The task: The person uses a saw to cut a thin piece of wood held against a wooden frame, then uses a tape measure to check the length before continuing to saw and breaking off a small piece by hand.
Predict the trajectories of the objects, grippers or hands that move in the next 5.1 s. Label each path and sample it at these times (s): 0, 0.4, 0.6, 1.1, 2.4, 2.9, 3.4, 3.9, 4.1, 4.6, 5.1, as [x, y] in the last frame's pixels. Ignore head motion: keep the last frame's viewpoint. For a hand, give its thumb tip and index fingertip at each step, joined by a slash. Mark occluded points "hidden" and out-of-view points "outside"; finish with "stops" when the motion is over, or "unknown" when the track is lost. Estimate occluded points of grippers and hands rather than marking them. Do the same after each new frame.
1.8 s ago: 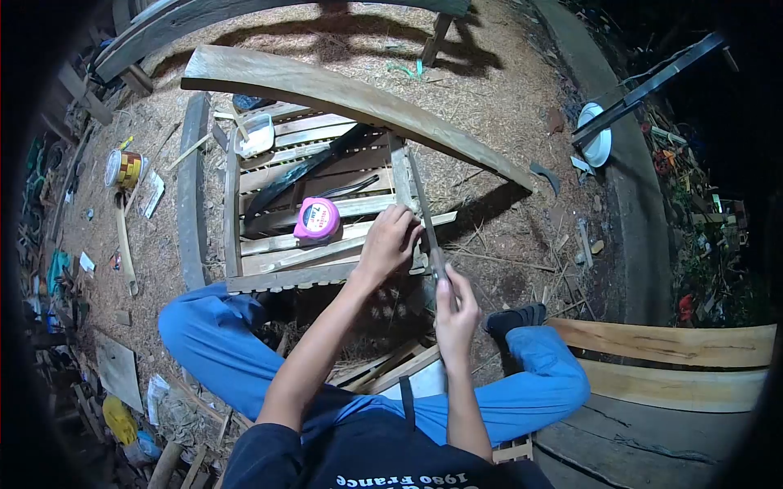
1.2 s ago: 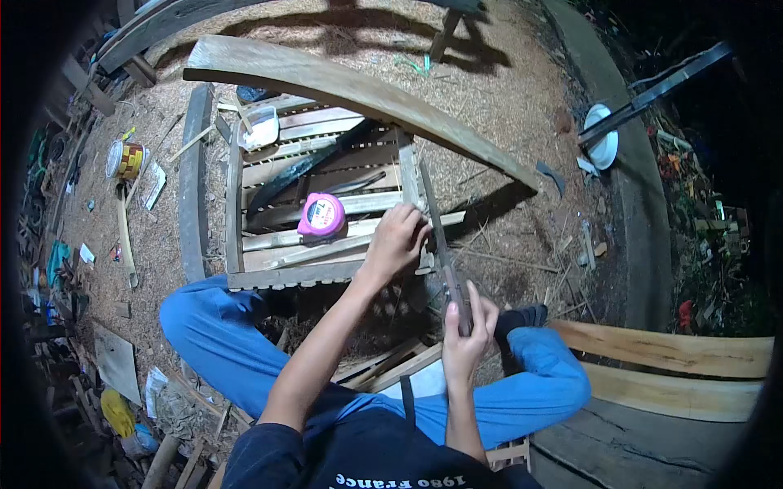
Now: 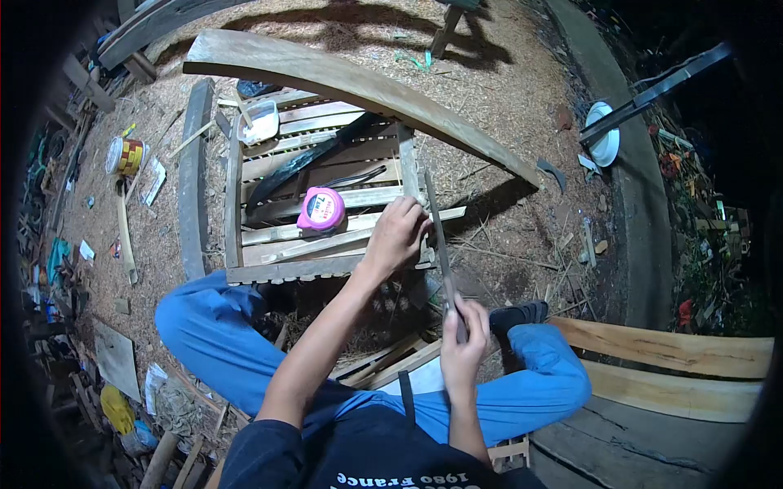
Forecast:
narrow hand saw with brown handle: [444, 260] [445, 258] [439, 236] [445, 264] [446, 259] [445, 243] [446, 249] [447, 250] [452, 262] [458, 271] [453, 270]
right hand: [451, 311]/[458, 293] [450, 308]/[456, 292] [446, 287]/[452, 270] [453, 315]/[457, 299] [454, 309]/[458, 297] [451, 288]/[455, 275] [456, 296]/[460, 284] [457, 300]/[461, 288] [464, 308]/[468, 298] [475, 316]/[478, 308] [460, 329]/[473, 315]

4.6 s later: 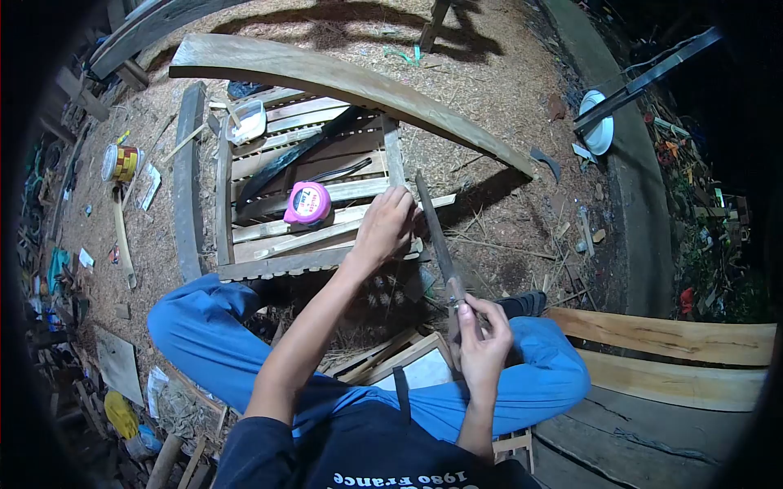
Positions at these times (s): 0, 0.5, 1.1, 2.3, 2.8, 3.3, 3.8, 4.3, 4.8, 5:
narrow hand saw with brown handle: [444, 259] [441, 259] [434, 208] [425, 205] [423, 200] [428, 212] [445, 202] [427, 200] [440, 247] [451, 209]
right hand: [463, 305]/[466, 297] [449, 319]/[462, 304] [442, 259]/[454, 248] [429, 251]/[440, 243] [424, 250]/[434, 242] [429, 263]/[440, 256] [447, 255]/[456, 246] [433, 242]/[442, 234] [448, 296]/[454, 287] [450, 276]/[460, 265]

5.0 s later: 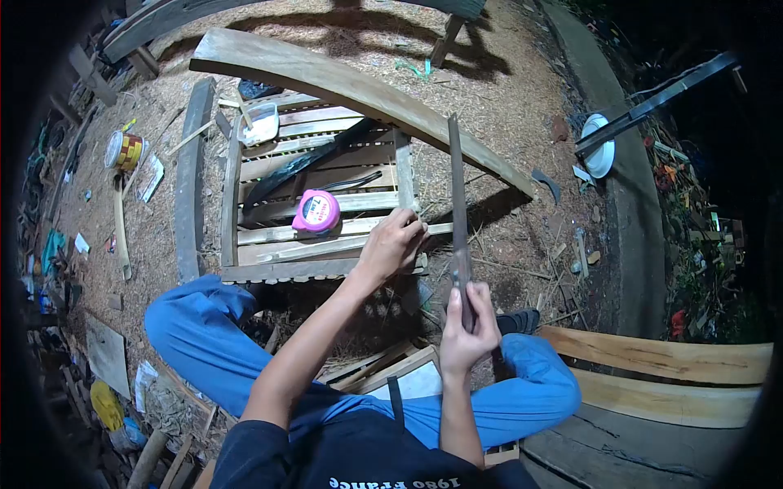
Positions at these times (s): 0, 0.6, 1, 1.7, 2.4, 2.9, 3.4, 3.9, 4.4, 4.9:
narrow hand saw with brown handle: [460, 227] [436, 213] [436, 234] [436, 218] [431, 210] [461, 277] [433, 211] [433, 212] [469, 256] [434, 214]
right hand: [455, 292]/[465, 282] [439, 256]/[447, 251] [437, 280]/[445, 272] [444, 260]/[451, 253] [436, 255]/[443, 251] [457, 330]/[464, 319] [441, 255]/[447, 250] [435, 257]/[443, 250] [463, 319]/[475, 311] [440, 261]/[450, 246]

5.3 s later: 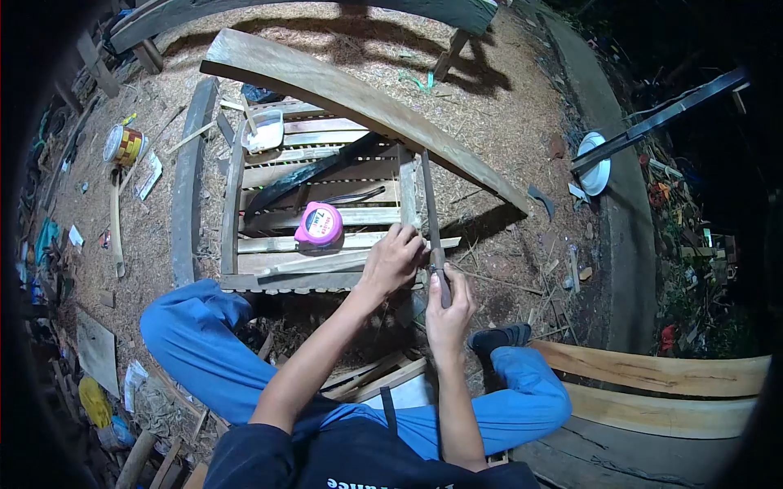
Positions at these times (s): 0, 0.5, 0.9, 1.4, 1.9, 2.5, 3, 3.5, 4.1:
narrow hand saw with brown handle: [434, 232] [475, 264] [434, 233] [446, 300] [443, 237] [438, 259] [449, 235] [434, 234] [438, 289]
right hand: [436, 277]/[445, 266] [470, 323]/[481, 310] [441, 274]/[451, 260] [454, 339]/[463, 327] [446, 279]/[455, 267] [441, 301]/[450, 291] [452, 286]/[463, 272] [445, 274]/[452, 260] [444, 336]/[455, 324]

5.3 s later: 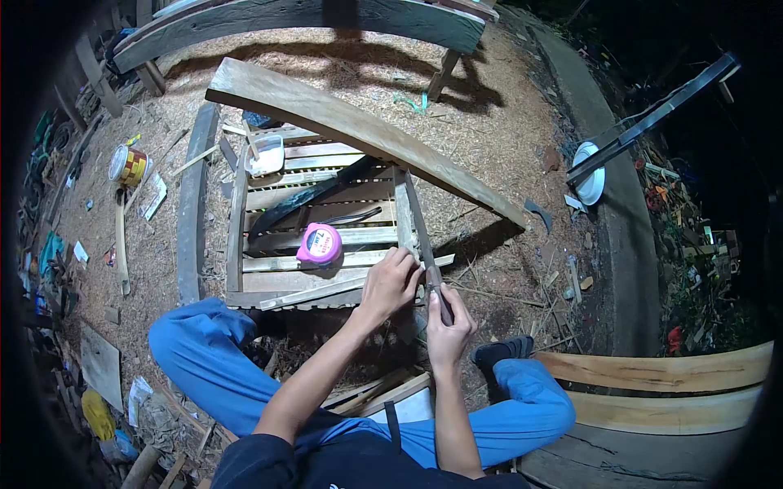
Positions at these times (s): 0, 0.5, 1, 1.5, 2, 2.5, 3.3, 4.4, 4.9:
narrow hand saw with brown handle: [428, 257] [427, 256] [466, 295] [429, 252] [440, 304] [435, 259] [434, 299] [429, 257] [451, 311]
right hand: [435, 293]/[443, 283] [430, 300]/[438, 292] [458, 346]/[469, 334] [437, 291]/[445, 282] [450, 351]/[459, 341] [440, 305]/[447, 295] [438, 344]/[445, 337] [434, 293]/[440, 288] [455, 361]/[463, 354]

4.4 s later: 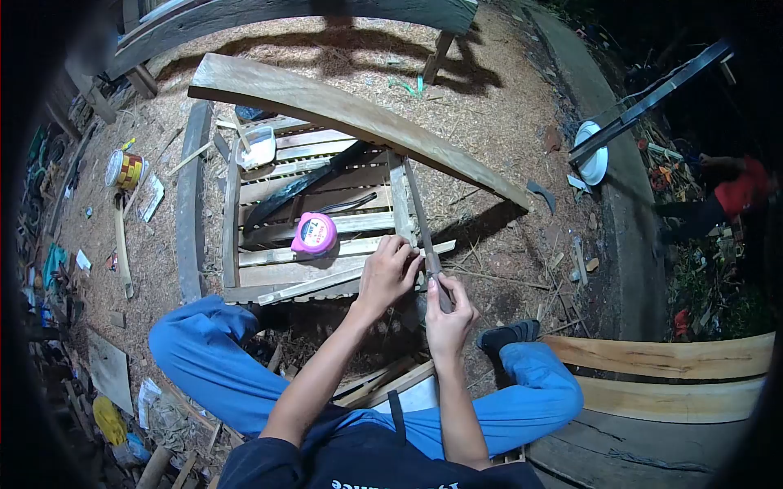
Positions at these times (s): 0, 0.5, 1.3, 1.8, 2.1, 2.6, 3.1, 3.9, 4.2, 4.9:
narrow hand saw with brown handle: [427, 242] [451, 298] [427, 244] [452, 263] [427, 243] [447, 282] [429, 241] [440, 283] [468, 280] [433, 267]
right hand: [433, 280]/[439, 274] [458, 350]/[466, 342] [434, 289]/[440, 283] [461, 310]/[469, 302] [438, 283]/[445, 277] [453, 343]/[462, 334] [435, 282]/[440, 276] [455, 331]/[463, 325] [467, 327]/[473, 322] [444, 311]/[450, 308]

